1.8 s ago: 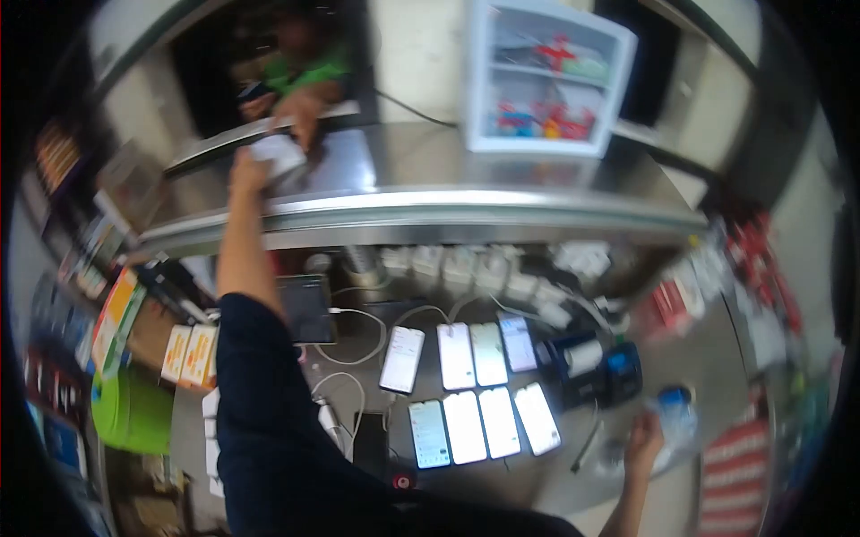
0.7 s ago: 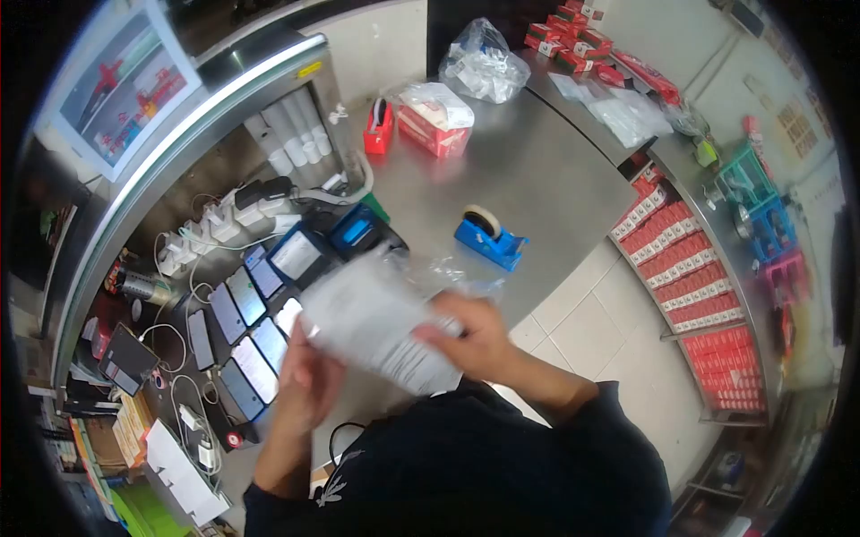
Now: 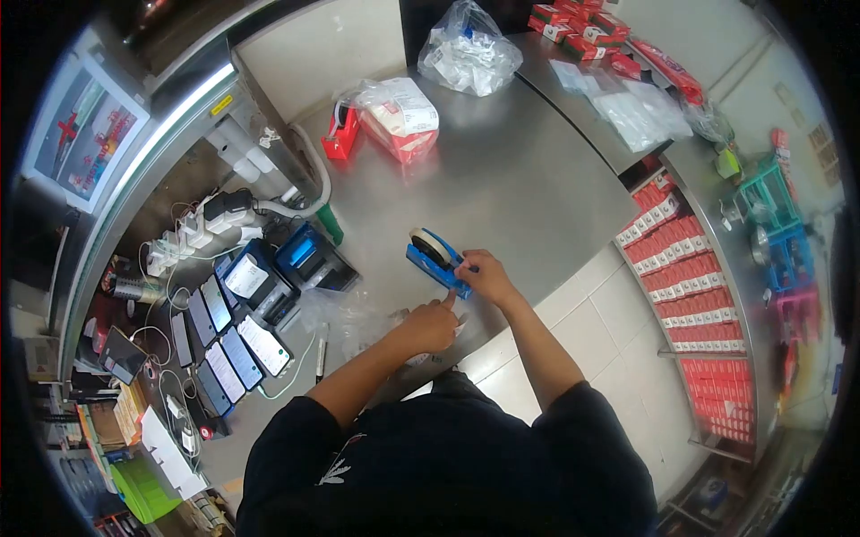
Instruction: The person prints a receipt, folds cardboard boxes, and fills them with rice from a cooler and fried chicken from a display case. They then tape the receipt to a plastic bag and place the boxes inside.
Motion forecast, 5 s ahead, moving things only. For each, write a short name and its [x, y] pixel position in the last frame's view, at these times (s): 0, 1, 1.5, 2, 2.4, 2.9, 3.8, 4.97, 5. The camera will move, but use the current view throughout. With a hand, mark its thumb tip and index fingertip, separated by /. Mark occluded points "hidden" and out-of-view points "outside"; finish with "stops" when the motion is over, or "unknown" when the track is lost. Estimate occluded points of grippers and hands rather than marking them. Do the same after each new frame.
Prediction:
long printed receipt: [384, 368] [423, 344] [457, 339] [452, 346] [330, 320] [418, 287] [400, 343] hidden hidden
clear plastic bag with food: [356, 329] [356, 329] [356, 329] [356, 329] [356, 329] [356, 329] [374, 356] hidden hidden
left hand: [449, 335]/[449, 327] [443, 323]/[440, 315] [461, 324]/[464, 303] [460, 394]/[467, 372] [369, 344]/[378, 323] [402, 280]/[405, 266] [382, 324]/[384, 319] unknown
right hand: [460, 270]/[460, 270] [482, 290]/[484, 251] [519, 311]/[530, 235] [491, 282]/[530, 194] [489, 394]/[479, 379] [467, 372]/[484, 327] [408, 385]/[407, 378] [369, 350]/[374, 339] [368, 354]/[373, 341]

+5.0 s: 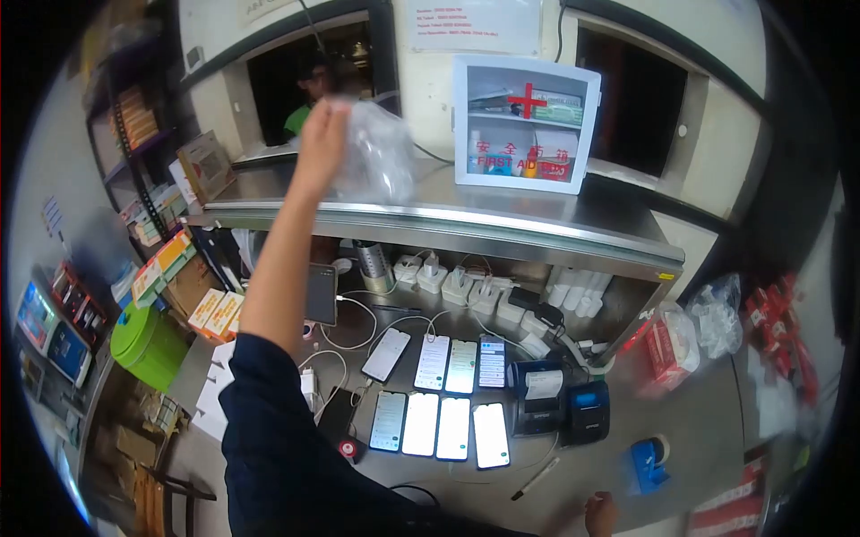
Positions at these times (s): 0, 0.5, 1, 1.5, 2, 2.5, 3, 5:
clear plastic bag with food: [374, 156] [342, 150] [356, 164] [356, 164] hidden hidden hidden hidden
curled printed receipt: [543, 384] [543, 384] [543, 384] [572, 418] [544, 269] [536, 255] [508, 250] hidden
left hand: [344, 106]/[346, 120] [307, 117]/[314, 119] [498, 338]/[496, 340] [558, 424]/[566, 410] [546, 275]/[532, 227] [528, 250]/[534, 231] [500, 262]/[507, 252] [696, 447]/[696, 437]
right hand: [592, 498]/[597, 491] [593, 493]/[600, 487] [544, 437]/[554, 419] [535, 445]/[543, 428] [535, 452]/[546, 433] [557, 511]/[567, 499] [561, 521]/[567, 511] unknown

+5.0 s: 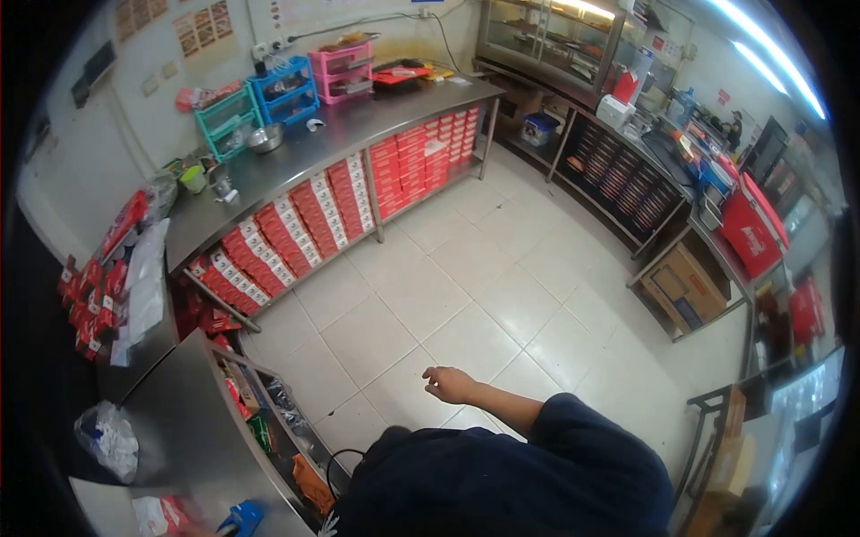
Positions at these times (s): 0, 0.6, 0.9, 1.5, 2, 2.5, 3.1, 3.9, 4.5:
left hand: [196, 507]/[191, 509] [361, 225]/[357, 226] [407, 187]/[403, 191] [401, 115]/[403, 117] [442, 75]/[444, 78] [440, 81]/[439, 82] [438, 80]/[433, 78] [441, 83]/[436, 81] [445, 84]/[435, 79]
right hand: [427, 382]/[427, 372] [507, 347]/[514, 358] [515, 330]/[520, 341] [497, 110]/[496, 111] [456, 77]/[456, 78] [442, 76]/[441, 73] [443, 76]/[440, 72] [461, 83]/[457, 84] [453, 79]/[451, 80]

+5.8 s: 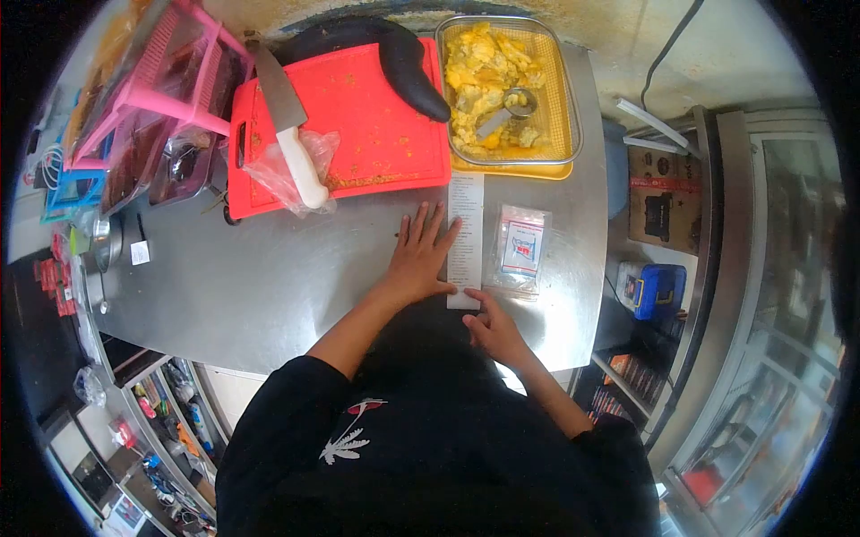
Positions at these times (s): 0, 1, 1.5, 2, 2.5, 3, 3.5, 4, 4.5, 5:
narrow curled order slip: [465, 242] [465, 272] [463, 244] [466, 220] [468, 195] stops
left hand: [451, 286]/[458, 220] [448, 299]/[445, 280] [436, 292]/[436, 270] [272, 290]/[258, 294] [388, 499]/[375, 497] [412, 492]/[409, 489] [408, 458]/[407, 457] [342, 326]/[340, 319] [351, 324]/[349, 313] [330, 316]/[330, 310]
right hand: [468, 319]/[468, 294] [245, 194]/[250, 180] [246, 112]/[238, 122] [368, 319]/[334, 286] [400, 426]/[389, 380] [442, 463]/[448, 439] [425, 413]/[428, 395] [388, 298]/[385, 284] [380, 300]/[383, 288] [377, 299]/[390, 292]

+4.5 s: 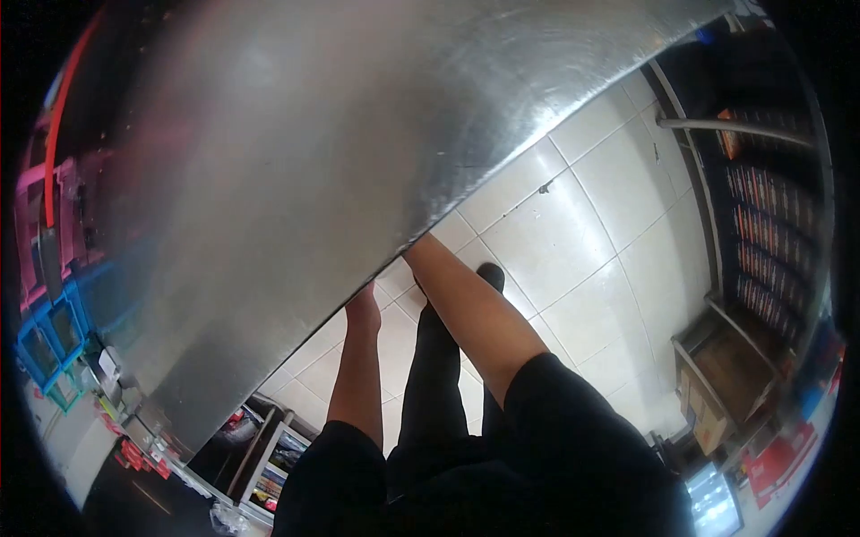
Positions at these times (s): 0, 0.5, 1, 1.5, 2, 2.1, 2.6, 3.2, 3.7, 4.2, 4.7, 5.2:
red and white cardboard food box: hidden [376, 206] [435, 227] [595, 254] [449, 121] [102, 136] [102, 136] [102, 136] [110, 147] [282, 206] hidden hidden
red and white cardboard food box: hidden hidden hidden hidden [479, 427] [502, 534] hidden hidden [52, 419] hidden hidden hidden
left hand: [349, 263]/[347, 252] [315, 274]/[319, 268] [377, 261]/[363, 254] [388, 219]/[361, 177] [492, 441]/[499, 380] [512, 527]/[524, 525] unknown
right hand: [358, 193]/[359, 179] [351, 195]/[372, 176] [430, 180]/[443, 156] [631, 293]/[629, 283] [725, 380]/[720, 228] [756, 392]/[713, 197] unknown

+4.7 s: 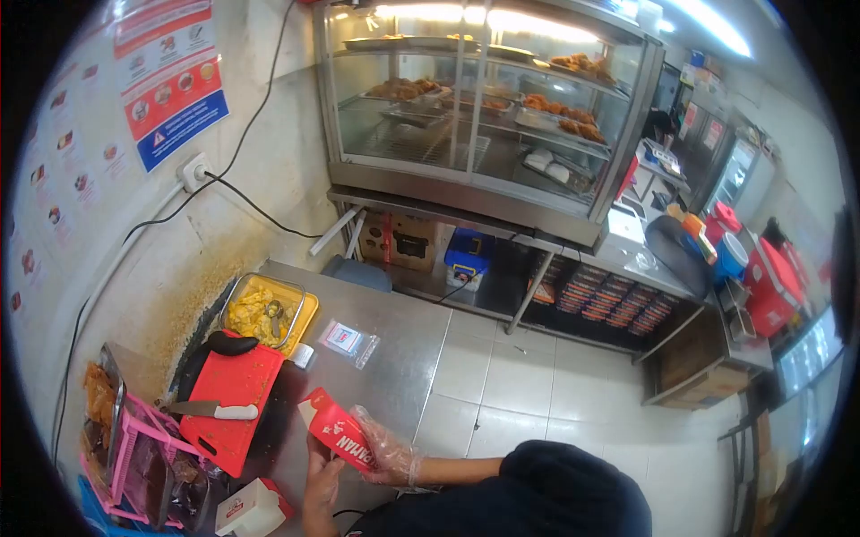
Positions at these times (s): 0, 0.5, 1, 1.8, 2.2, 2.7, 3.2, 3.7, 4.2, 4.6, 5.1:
red and white cardboard food box: [336, 430] [318, 452] [367, 447] stops
red cooler lid: [779, 273] [779, 273] [779, 273] [779, 273] [779, 273] [782, 275] [787, 238] [782, 233] [783, 235] [788, 243] [788, 273]
white wrapped rice portions: hidden hidden hidden hidden hidden hidden [776, 291] [773, 290] [778, 295] [781, 289] [795, 306]
left hand: [346, 457]/[321, 424] [295, 466]/[272, 452] [306, 422]/[287, 409] [744, 305]/[743, 296] [783, 304]/[787, 288] [788, 290]/[791, 280] [800, 237]/[797, 228] [799, 223]/[794, 219] [800, 226]/[795, 222] [801, 245]/[798, 236] [796, 282]/[793, 278]
right hand: [361, 474]/[359, 414] [349, 433]/[352, 399] [557, 436]/[560, 419] [731, 438]/[732, 437] [758, 415]/[758, 416] [797, 327]/[797, 324] [776, 289]/[773, 283] [775, 291]/[771, 281] [781, 296]/[774, 292] [784, 290]/[780, 286] [797, 308]/[791, 301]

